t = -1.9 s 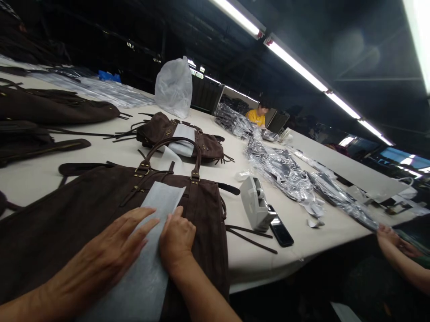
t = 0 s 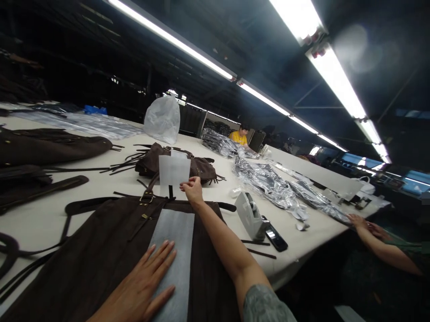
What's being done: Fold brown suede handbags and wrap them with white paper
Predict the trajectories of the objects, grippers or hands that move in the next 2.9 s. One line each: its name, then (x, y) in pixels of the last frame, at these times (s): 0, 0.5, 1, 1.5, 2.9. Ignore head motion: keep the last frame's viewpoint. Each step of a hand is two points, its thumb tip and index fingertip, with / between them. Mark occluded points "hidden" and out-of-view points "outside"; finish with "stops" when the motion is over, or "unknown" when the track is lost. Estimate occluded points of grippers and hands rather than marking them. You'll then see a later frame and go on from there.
brown suede handbag: (148, 264) (144, 255) (146, 251) (148, 249) (126, 270)
white paper strip: (173, 255) (174, 247) (174, 246) (172, 244) (166, 267)
left hand: (172, 290)/(182, 253) (172, 290)/(180, 252) (170, 289)/(180, 253) (172, 283)/(179, 251) (176, 248)/(155, 226)
right hand: (185, 187)/(183, 182) (174, 204)/(173, 203) (191, 186)/(189, 188) (198, 181)/(200, 177) (175, 230)/(172, 218)

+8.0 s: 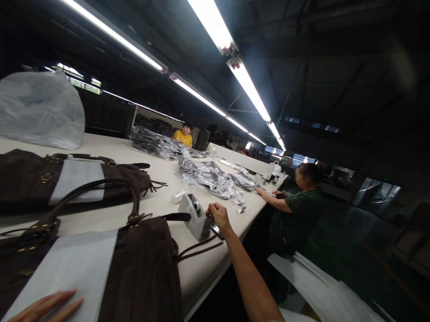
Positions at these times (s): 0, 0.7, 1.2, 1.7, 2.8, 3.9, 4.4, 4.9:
white paper strip: hidden hidden hidden (62, 308) outside outside outside outside
piece of clear tape: hidden (211, 218) (211, 226) (202, 248) outside outside outside outside
right hand: (208, 203)/(207, 211) (213, 217)/(214, 223) (214, 228)/(215, 233) (203, 238)/(202, 246) outside outside outside outside/(77, 320)

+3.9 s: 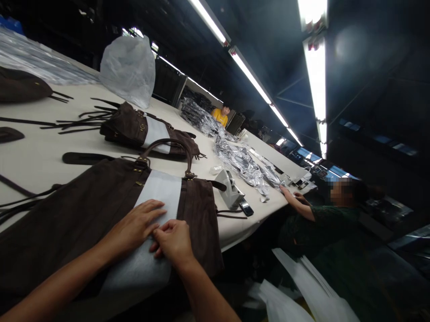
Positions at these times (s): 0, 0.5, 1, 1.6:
right hand: (154, 232)/(157, 235) (153, 231)/(155, 235) (157, 236)/(165, 219) (155, 240)/(164, 219)

